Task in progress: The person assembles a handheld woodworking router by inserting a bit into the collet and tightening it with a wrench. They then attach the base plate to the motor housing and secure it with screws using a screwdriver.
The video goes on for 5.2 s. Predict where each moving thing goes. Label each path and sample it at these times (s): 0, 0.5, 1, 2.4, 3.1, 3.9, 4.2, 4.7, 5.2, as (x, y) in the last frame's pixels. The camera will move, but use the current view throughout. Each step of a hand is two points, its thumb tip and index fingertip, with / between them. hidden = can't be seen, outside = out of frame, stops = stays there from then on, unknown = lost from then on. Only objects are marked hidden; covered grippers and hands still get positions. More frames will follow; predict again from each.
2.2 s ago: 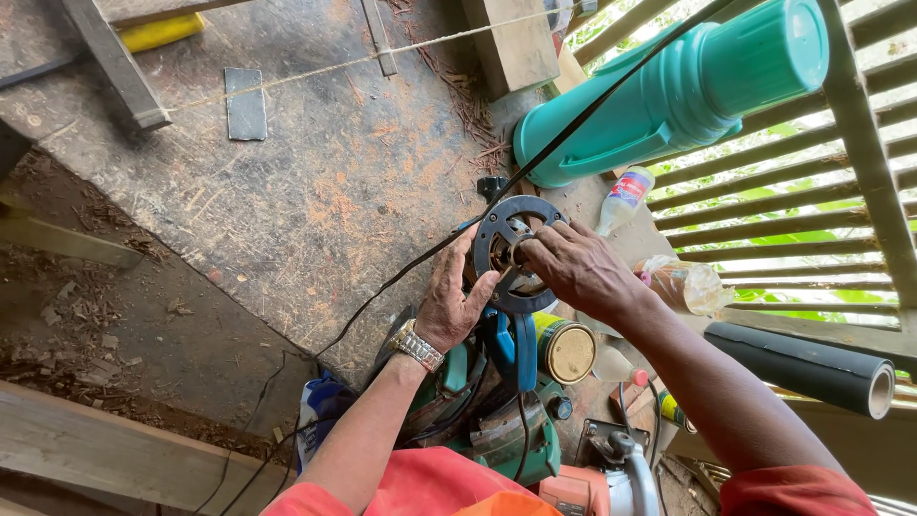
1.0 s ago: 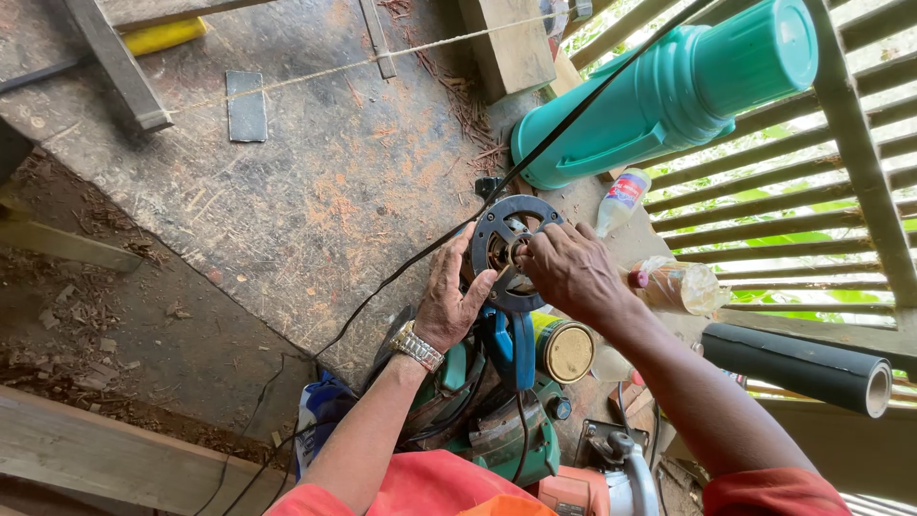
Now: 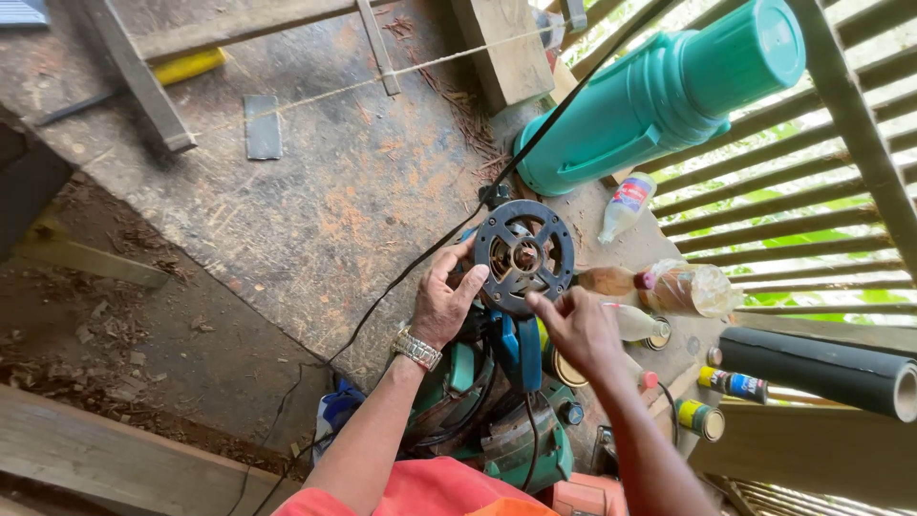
blue handheld router with round black base plate: (521, 267) (525, 282) (559, 331) (161, 276) (196, 260) (194, 261) (185, 258) stops
left hand: (484, 266)/(470, 234) (486, 279)/(475, 247) outside/(291, 500) (174, 396)/(198, 394) (254, 310)/(252, 341) (246, 308)/(245, 344) (247, 306)/(250, 340) stops
right hand: (531, 297)/(566, 319) (515, 343)/(519, 341) (564, 415)/(563, 408) (206, 349)/(216, 335) (204, 367)/(225, 365) stops

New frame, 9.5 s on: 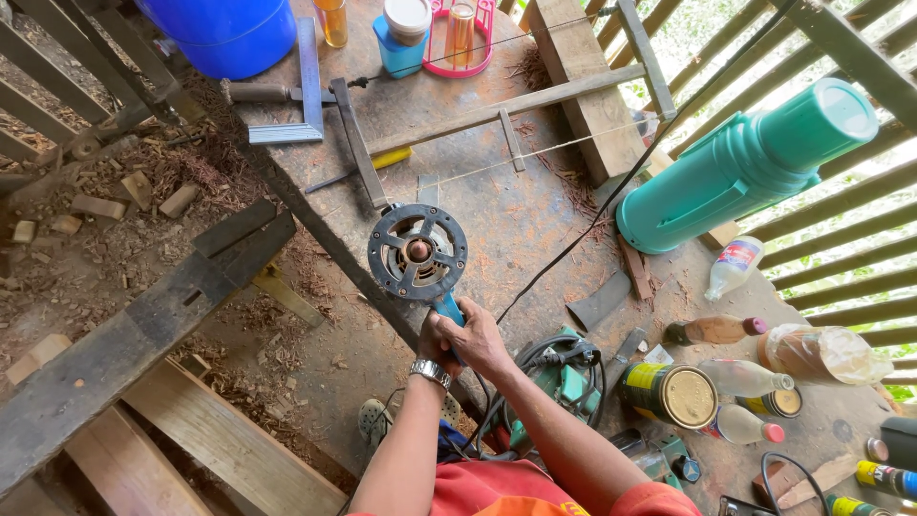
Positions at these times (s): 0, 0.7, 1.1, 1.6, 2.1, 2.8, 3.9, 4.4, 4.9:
left hand: (449, 314)/(445, 325) (448, 306)/(445, 325) (453, 312)/(446, 328) (446, 302)/(450, 320) (453, 308)/(453, 322) (452, 308)/(453, 321) (453, 309)/(453, 321) (448, 304)/(450, 321) (423, 328)/(431, 338)

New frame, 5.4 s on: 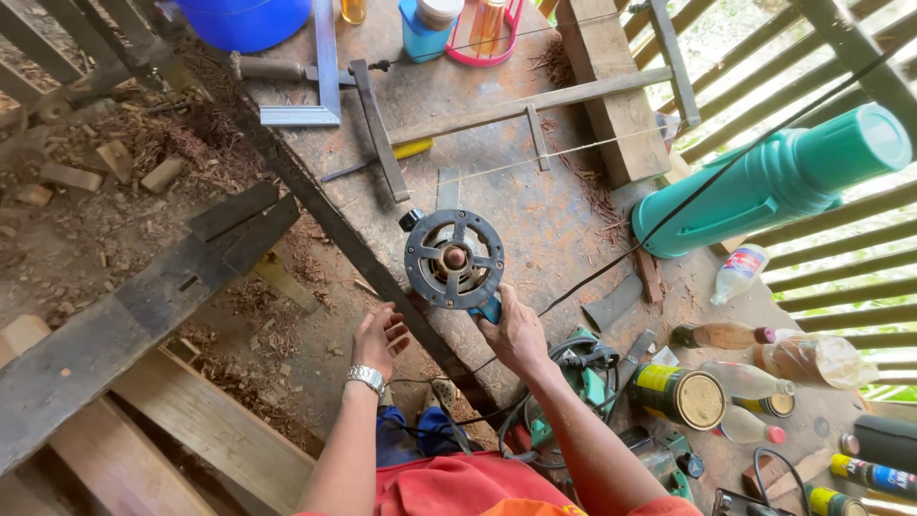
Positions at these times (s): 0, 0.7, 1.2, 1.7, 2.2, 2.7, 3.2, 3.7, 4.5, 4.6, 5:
blue handheld router with round black base plate: (454, 265) (452, 260) (460, 242) (460, 215) stops
left hand: (387, 310)/(392, 305) (415, 280)/(421, 259) (447, 284)/(420, 232) (453, 263)/(422, 208) (459, 270)/(425, 209) (456, 270)/(429, 208) (455, 268)/(430, 206) (419, 232)/(419, 222) (435, 228)/(413, 204) (418, 230)/(420, 218) (459, 266)/(443, 204)
right hand: (479, 314)/(498, 296) (462, 305)/(485, 285) (490, 281)/(491, 261) (484, 237)/(491, 225) (479, 230)/(492, 228) (483, 230)/(495, 228) (480, 232)/(492, 229) (485, 233)/(499, 235) (488, 230)/(507, 239) (486, 233)/(502, 239) (486, 236)/(498, 234)

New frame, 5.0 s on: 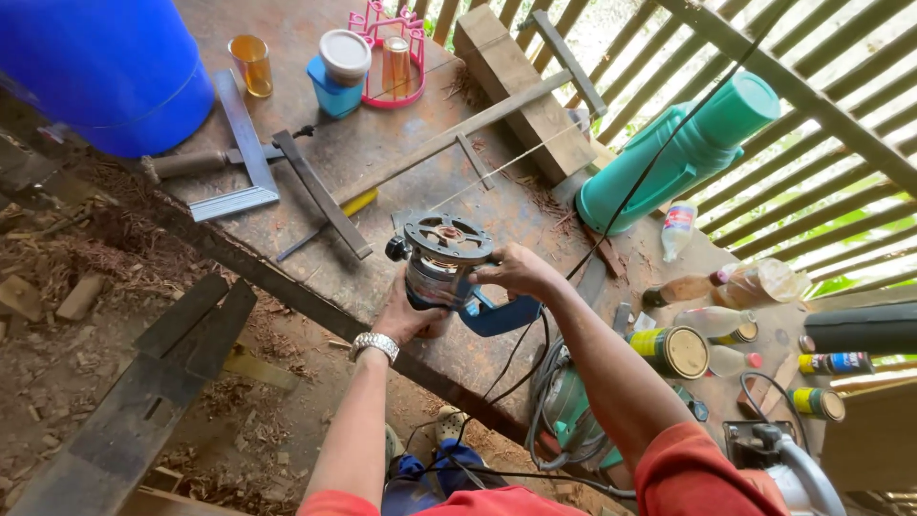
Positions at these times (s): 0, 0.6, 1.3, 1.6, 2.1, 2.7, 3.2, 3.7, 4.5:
blue handheld router with round black base plate: (443, 268) (445, 265) (440, 274) (436, 293) (439, 324) (437, 329) (439, 323) (448, 307) (451, 291)
left hand: (450, 314)/(413, 256) (453, 312)/(409, 261) (441, 329)/(401, 267) (443, 352)/(416, 289) (429, 360)/(425, 339) (427, 361)/(418, 334) (442, 359)/(404, 317) (449, 354)/(401, 298) (424, 332)/(399, 287)
right hand: (470, 280)/(477, 272) (473, 276)/(479, 267) (464, 300)/(474, 286) (465, 333)/(482, 306) (472, 363)/(489, 330) (470, 368)/(490, 337) (465, 365)/(487, 329) (477, 342)/(485, 311) (483, 326)/(492, 298)

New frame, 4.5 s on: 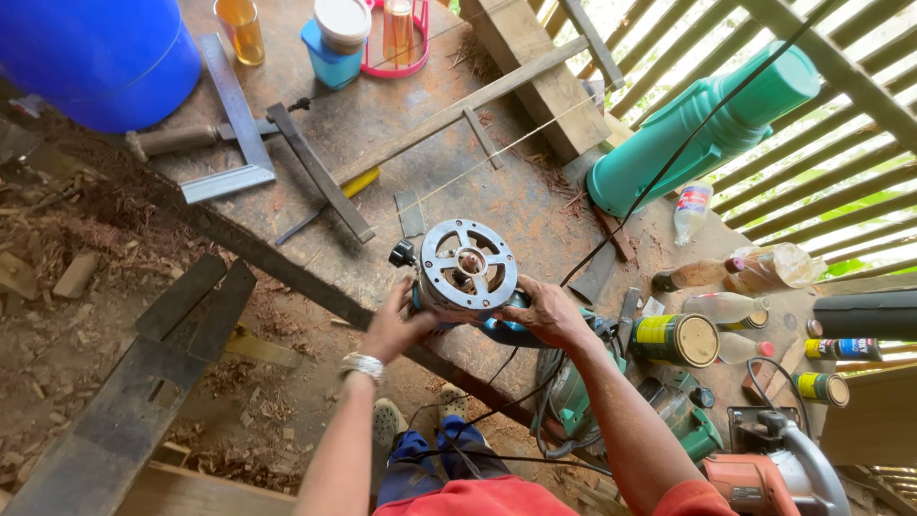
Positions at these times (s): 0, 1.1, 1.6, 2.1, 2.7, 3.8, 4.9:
blue handheld router with round black base plate: (461, 278) (462, 274) (465, 259) (465, 246) (460, 245) (449, 244) (451, 247)
left hand: (434, 319)/(407, 272) (408, 238)/(414, 237) (438, 278)/(400, 237) (464, 288)/(431, 231) (459, 291)/(424, 232) (449, 292)/(414, 240) (446, 290)/(417, 245)
right hand: (494, 314)/(503, 285) (498, 306)/(502, 277) (496, 282)/(501, 271) (490, 255)/(502, 255) (482, 259)/(506, 265) (503, 265)/(494, 212) (505, 259)/(493, 209)

